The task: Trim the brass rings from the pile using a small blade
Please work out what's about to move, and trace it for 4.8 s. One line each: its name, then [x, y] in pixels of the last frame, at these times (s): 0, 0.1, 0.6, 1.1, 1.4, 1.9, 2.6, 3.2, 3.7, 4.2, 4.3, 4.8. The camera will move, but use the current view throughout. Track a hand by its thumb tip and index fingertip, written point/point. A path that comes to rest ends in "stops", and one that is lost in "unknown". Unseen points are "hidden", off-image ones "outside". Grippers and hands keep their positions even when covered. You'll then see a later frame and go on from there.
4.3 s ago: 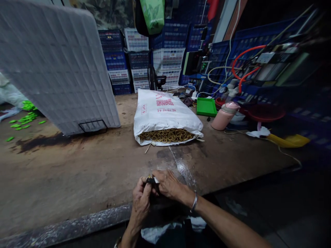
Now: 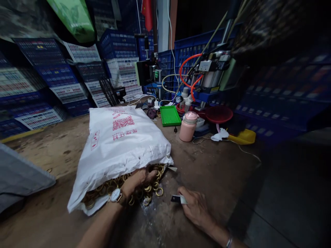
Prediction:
small blade with white handle: [178, 199] [178, 199] [176, 197] [148, 189] [140, 193] [136, 218] [122, 209] [180, 218] [174, 222] outside outside outside
pile of brass rings: [147, 187] [147, 191] [148, 204] [142, 215] [137, 216] [135, 240] outside outside stops
left hand: [153, 170]/[154, 169] [154, 174]/[155, 171] [147, 190]/[149, 182] [134, 210]/[137, 201] [119, 196]/[117, 186] [121, 217]/[124, 205] [111, 234]/[114, 219] outside outside outside outside outside
right hand: [186, 199]/[179, 197] [185, 199]/[179, 197] [182, 199]/[176, 197] [151, 192]/[145, 178] [140, 198]/[136, 188] [142, 219]/[133, 211] [126, 212]/[120, 208] [177, 222]/[181, 225] [180, 227]/[176, 221] outside outside outside

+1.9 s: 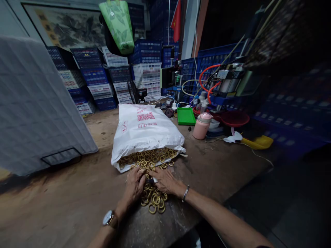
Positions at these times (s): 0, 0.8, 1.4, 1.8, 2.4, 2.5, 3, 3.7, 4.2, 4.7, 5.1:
small blade with white handle: [153, 180] [143, 173] [186, 188] [181, 189] [176, 212] [173, 216] [166, 230] [160, 244] [168, 209] [168, 201] [169, 202]
brass ring: hidden hidden hidden hidden [170, 233] [168, 236] [158, 241] [157, 242] outside outside hidden
left hand: [143, 176]/[145, 170] [137, 183]/[138, 177] [165, 245]/[167, 230] [167, 230]/[167, 219] outside/[171, 235] outside/[169, 240] [161, 246]/outside [157, 247]/[157, 247] outside [152, 245]/outside [159, 224]/[158, 212]
right hand: [157, 182]/[151, 176] [146, 175]/[142, 173] [184, 189]/[186, 192] [185, 193]/[183, 189] [171, 226]/[170, 224] [168, 232]/[167, 230] [159, 238]/[163, 243] outside/[160, 242] [175, 214]/[170, 209] [173, 205]/[169, 202] [164, 209]/[164, 211]

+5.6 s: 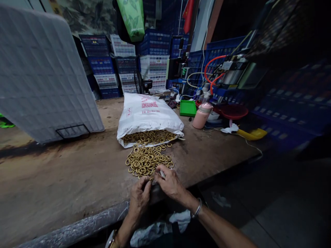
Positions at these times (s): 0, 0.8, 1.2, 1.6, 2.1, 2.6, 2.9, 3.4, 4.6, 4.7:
small blade with white handle: [160, 174] [156, 180] [152, 184] [156, 178] [154, 181] [153, 181] [153, 184] [152, 186] [148, 194] [148, 194]
brass ring: [152, 178] [151, 180] [148, 181] [147, 189] [141, 211] [141, 213] [140, 213] [140, 214] hidden hidden
left hand: [152, 183]/[155, 180] [149, 180]/[151, 184] [150, 182]/[150, 186] [146, 188]/[147, 193] [142, 189]/[144, 195] [144, 192]/[145, 193] [144, 191]/[142, 191] [143, 192]/[143, 193] [146, 195]/[146, 200] [146, 195]/[147, 202]
right hand: [154, 173]/[155, 175] [159, 183]/[154, 181] [160, 189]/[154, 182] [157, 180]/[155, 180] [147, 184]/[148, 189] [147, 182]/[145, 185] [146, 184]/[145, 189] [145, 186]/[147, 193] [154, 197]/[148, 196] [155, 194]/[150, 193]

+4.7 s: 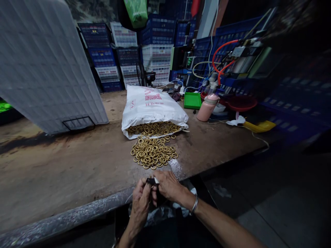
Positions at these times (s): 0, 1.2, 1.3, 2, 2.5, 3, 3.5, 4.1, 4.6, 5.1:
small blade with white handle: [153, 181] [150, 166] [150, 168] [152, 168] [148, 177] [150, 169] [153, 165] [153, 164] [153, 167] [153, 170]
brass ring: [150, 178] [141, 182] [141, 183] hidden hidden hidden hidden hidden hidden hidden
brass ring: hidden [145, 168] [145, 172] [145, 176] [144, 176] [141, 192] [139, 183] hidden hidden hidden
left hand: [152, 182]/[153, 188] [140, 171]/[141, 170] [140, 171]/[142, 171] [144, 176]/[146, 181] [145, 177]/[145, 181] [141, 180]/[144, 184] [138, 175]/[142, 177] [145, 172]/[146, 174] stops
right hand: [160, 181]/[155, 180] [150, 169]/[145, 167] [147, 171]/[145, 170] [147, 168]/[149, 175] [154, 181]/[148, 180] [158, 173]/[152, 168] [156, 168]/[151, 166] [148, 169]/[148, 171] [147, 169]/[149, 174] [154, 173]/[152, 176]

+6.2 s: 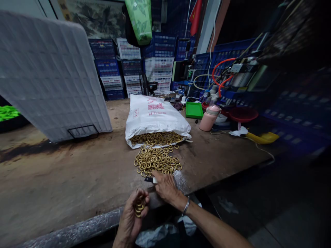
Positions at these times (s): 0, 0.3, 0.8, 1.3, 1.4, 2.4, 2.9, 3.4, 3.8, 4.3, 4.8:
small blade with white handle: [151, 180] [159, 173] [160, 173] [158, 179] [159, 178] [152, 182] [155, 179] [154, 175] [153, 177] [154, 176] [148, 181]
brass ring: hidden hidden [152, 183] [152, 180] [152, 181] [141, 196] [139, 200] hidden hidden hidden hidden
left hand: [140, 190]/[143, 192] [145, 183]/[145, 185] [153, 187]/[154, 183] [151, 184]/[151, 193] [151, 185]/[150, 191] [140, 192]/[142, 195] [140, 189]/[141, 191] [147, 184]/[147, 190] [145, 184]/[147, 191] [143, 182]/[145, 188] [144, 183]/[144, 190]
right hand: [159, 184]/[153, 179] [160, 176]/[156, 174] [154, 177]/[154, 180] [152, 179]/[154, 186] [154, 179]/[155, 186] [157, 184]/[154, 179] [157, 181]/[155, 182] [148, 180]/[151, 183] [147, 180]/[150, 184] [150, 177]/[149, 182] [157, 184]/[151, 181]

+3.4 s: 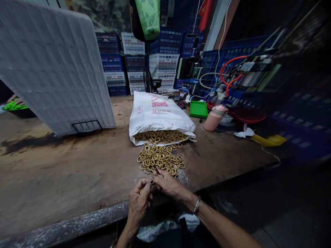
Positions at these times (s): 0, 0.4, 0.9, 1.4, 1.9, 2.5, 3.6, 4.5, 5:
small blade with white handle: [158, 173] [157, 174] [157, 174] [151, 178] [152, 163] [155, 161] [156, 174] [154, 178] [151, 184]
brass ring: [152, 182] [151, 179] [150, 178] [146, 179] [143, 182] [141, 178] hidden hidden hidden
left hand: [152, 181]/[151, 187] [150, 181]/[151, 188] [147, 179]/[148, 185] [148, 180]/[148, 187] [143, 179]/[145, 185] [143, 183]/[144, 175] [148, 182]/[149, 184] stops
right hand: [152, 177]/[154, 181] [151, 177]/[154, 181] [153, 175]/[153, 180] [161, 182]/[155, 178] [157, 166]/[154, 162] [158, 163]/[155, 162] [150, 176]/[153, 184] [157, 182]/[152, 181] [158, 186]/[152, 184]

